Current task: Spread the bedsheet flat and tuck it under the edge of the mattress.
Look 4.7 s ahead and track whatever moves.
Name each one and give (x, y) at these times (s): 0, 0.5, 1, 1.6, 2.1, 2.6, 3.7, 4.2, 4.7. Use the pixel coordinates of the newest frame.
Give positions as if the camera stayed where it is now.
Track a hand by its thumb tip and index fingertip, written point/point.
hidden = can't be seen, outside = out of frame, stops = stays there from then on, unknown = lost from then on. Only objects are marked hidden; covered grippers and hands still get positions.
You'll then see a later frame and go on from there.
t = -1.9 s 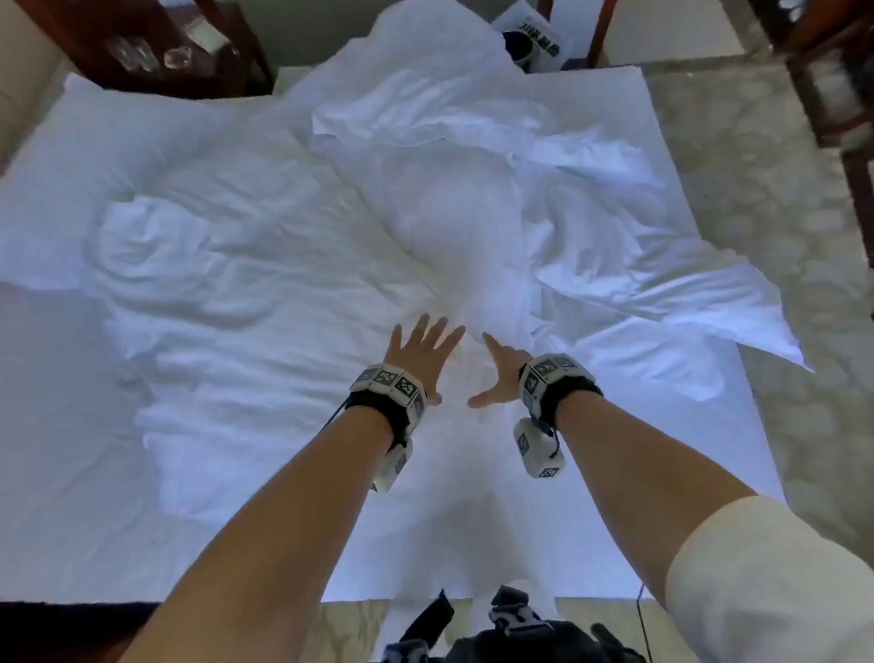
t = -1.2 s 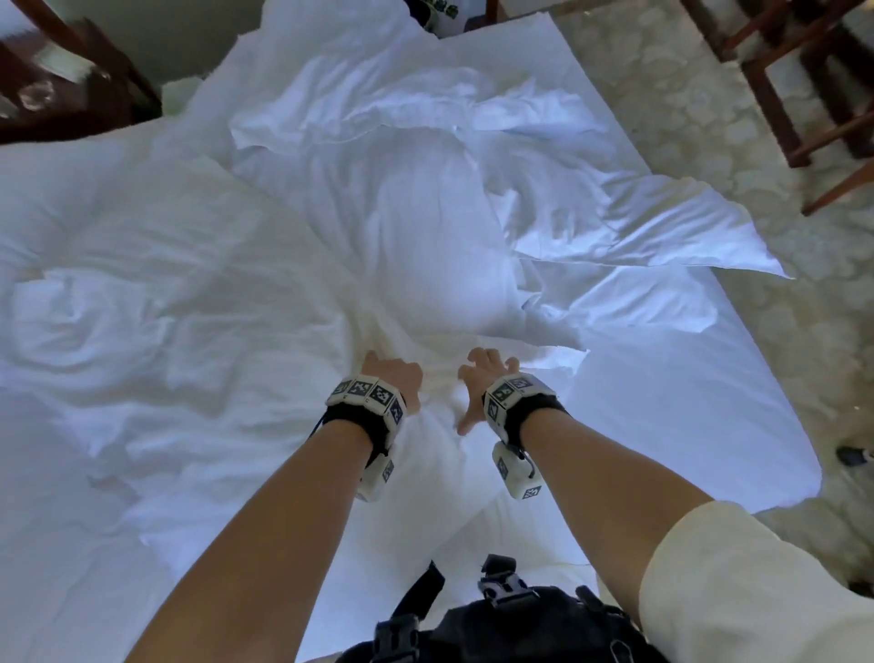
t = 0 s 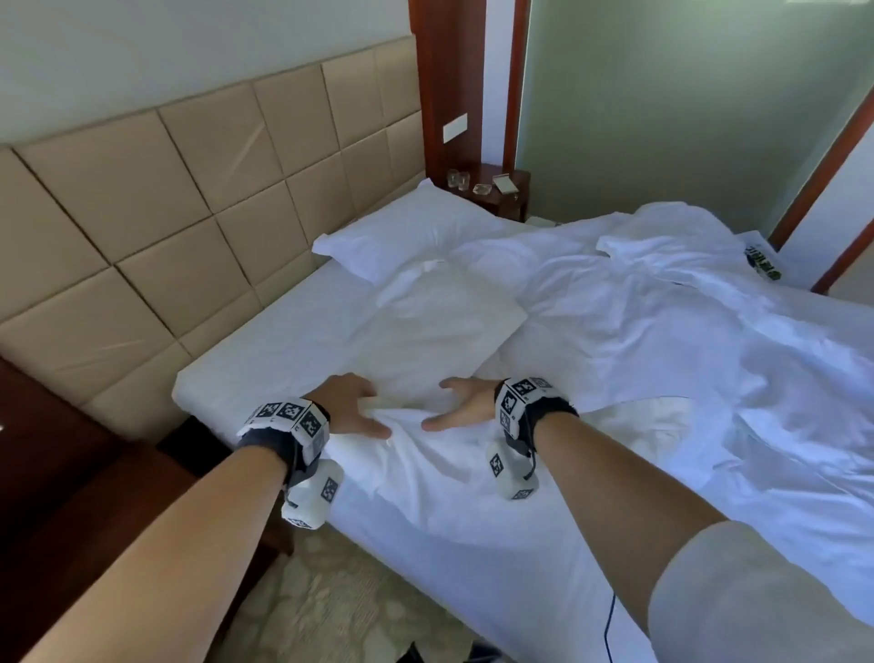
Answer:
white duvet: (601, 335) (513, 330) (463, 298) (493, 345) (515, 368) (530, 340) (507, 322) (533, 325) (533, 325)
left hand: (388, 429)/(373, 398) (280, 387)/(278, 386) (231, 390)/(227, 386) (252, 450)/(255, 445) (311, 511)/(320, 491) (257, 431)/(256, 415) (227, 374)/(227, 369) (315, 321)/(309, 327) (387, 320)/(412, 304)
right hand: (419, 425)/(444, 383) (330, 395)/(347, 380) (279, 389)/(296, 379) (302, 434)/(308, 414) (294, 494)/(285, 490) (320, 448)/(330, 445) (248, 371)/(265, 360) (370, 328)/(372, 335) (417, 332)/(427, 332)

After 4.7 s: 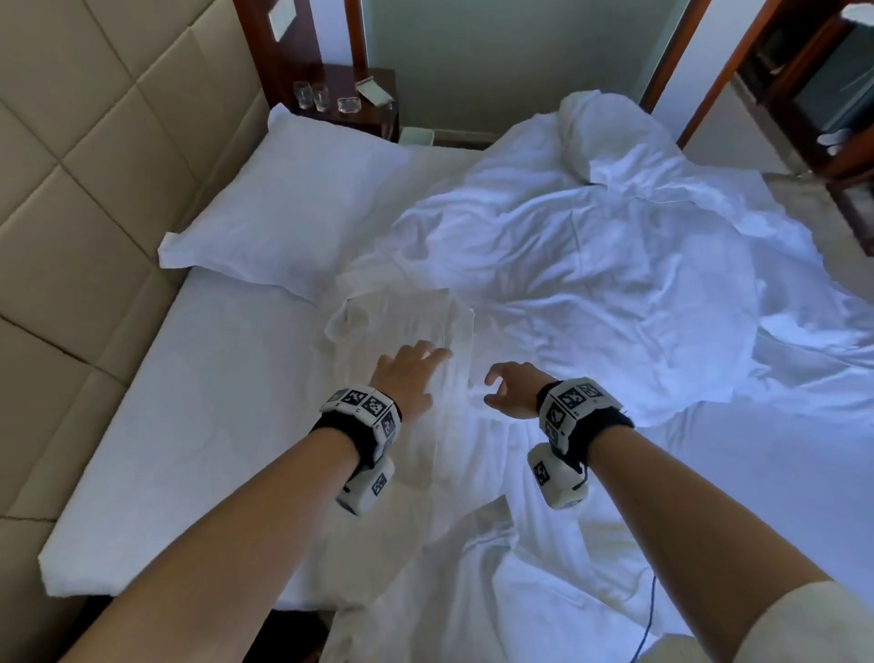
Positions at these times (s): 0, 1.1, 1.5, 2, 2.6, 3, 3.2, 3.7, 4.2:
white duvet: (574, 301) (461, 286) (528, 282) (529, 266) (539, 232) (495, 228) (452, 210) (339, 235) (431, 262)
left hand: (424, 392)/(448, 352) (162, 322)/(156, 328) (347, 298)/(335, 256) (287, 189)/(292, 189) (334, 178)/(332, 172) (275, 182)/(274, 175) (191, 164)/(196, 173) (113, 222)/(130, 209) (263, 331)/(268, 328)
right hand: (485, 397)/(485, 385) (368, 349)/(366, 319) (386, 265)/(380, 269) (546, 255)/(540, 251) (444, 286)/(466, 218) (411, 260)/(437, 169) (374, 185)/(365, 183) (204, 102)/(187, 108) (344, 318)/(357, 308)

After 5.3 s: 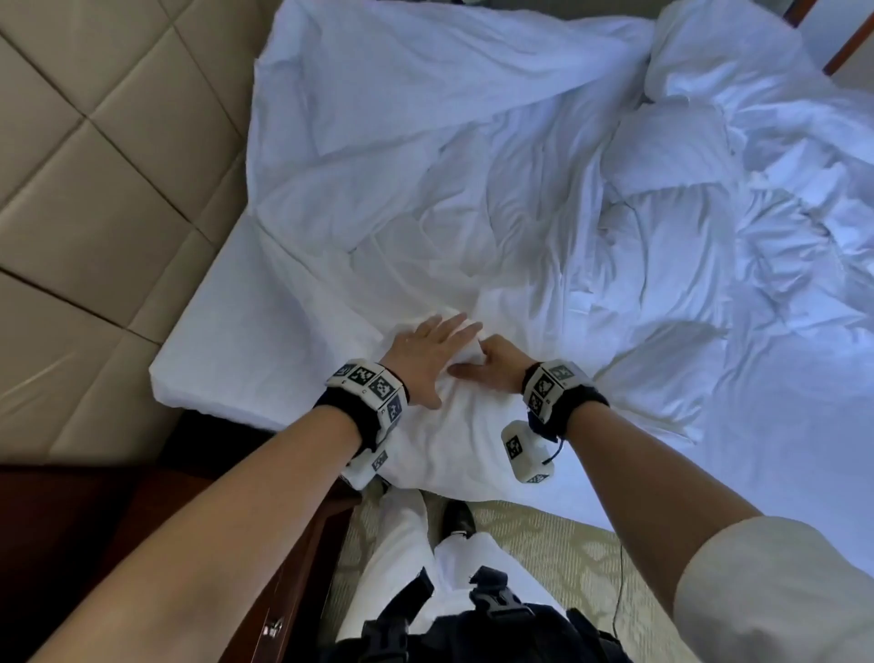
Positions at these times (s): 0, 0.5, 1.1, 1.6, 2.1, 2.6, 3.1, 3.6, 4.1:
white duvet: (546, 239) (566, 230) (457, 220) (187, 213) (263, 227) (216, 228) (254, 152) (254, 152) (237, 203)
left hand: (437, 404)/(475, 323) (358, 410)/(350, 369) (51, 347)/(39, 361) outside outside outside (9, 345)/(30, 341) (179, 332)/(180, 326) (210, 345)/(201, 347)
right hand: (449, 368)/(462, 364) (448, 418)/(444, 358) (268, 303)/(273, 293) outside (34, 475)/(74, 426) outside/(59, 388) (147, 291)/(164, 293) (240, 302)/(210, 291) (233, 308)/(232, 310)

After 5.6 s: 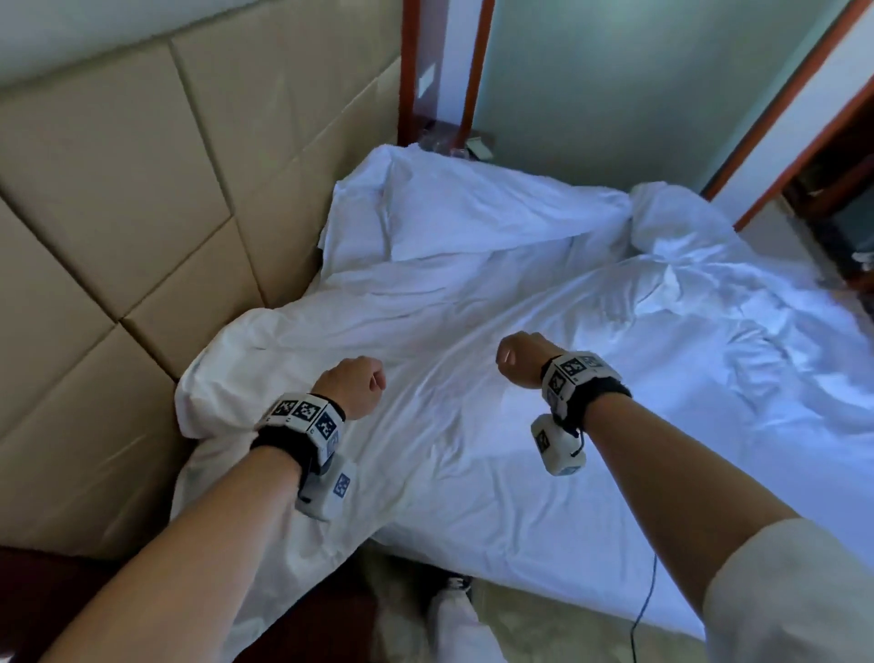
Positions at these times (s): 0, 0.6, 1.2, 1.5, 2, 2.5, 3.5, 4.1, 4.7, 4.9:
white duvet: (526, 294) (526, 294) (526, 294) (526, 294) (526, 294) (526, 294) (526, 294) (526, 294) outside outside
left hand: (373, 386)/(381, 391) (668, 360)/(675, 369) outside outside outside outside outside outside outside outside
right hand: (503, 360)/(496, 364) (820, 393)/(807, 395) outside outside outside outside outside outside outside outside

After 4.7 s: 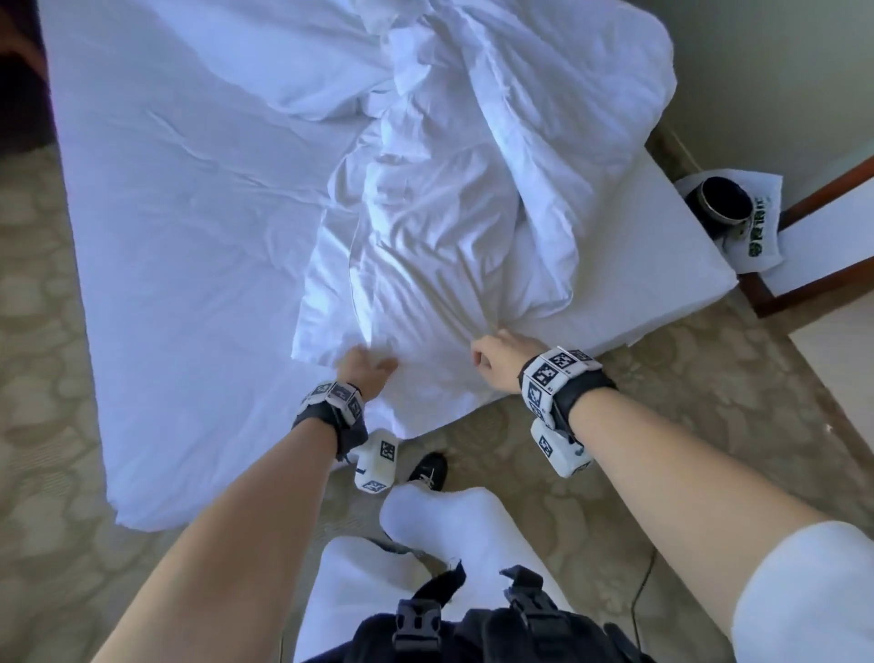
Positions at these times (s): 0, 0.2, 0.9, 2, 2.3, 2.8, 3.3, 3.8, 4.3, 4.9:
white duvet: (437, 137) (409, 108) outside outside outside (338, 138) stops
left hand: (397, 359)/(369, 357) (390, 348)/(391, 351) outside outside outside outside (325, 482)/(337, 485) (604, 300)/(601, 310) (608, 220)/(604, 227) (529, 323)/(504, 291)
right hand: (485, 363)/(479, 365) (462, 408)/(455, 341) outside outside outside outside (536, 460)/(513, 467) (726, 329)/(703, 341) (677, 204)/(640, 209) (569, 318)/(523, 276)

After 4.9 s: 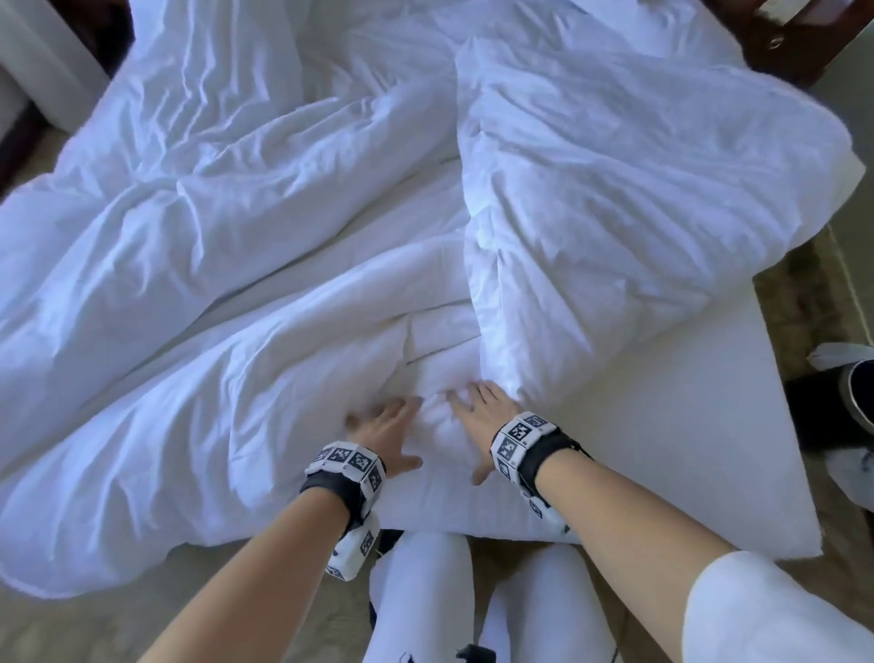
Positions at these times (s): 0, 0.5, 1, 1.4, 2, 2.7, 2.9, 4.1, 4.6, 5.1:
white duvet: (382, 178) (387, 192) (420, 219) (478, 99) stops
left hand: (418, 459)/(416, 399) (506, 472)/(492, 492) outside outside outside outside outside outside outside outside
right hand: (479, 479)/(454, 392) (595, 458)/(596, 440) outside outside outside outside outside outside outside outside

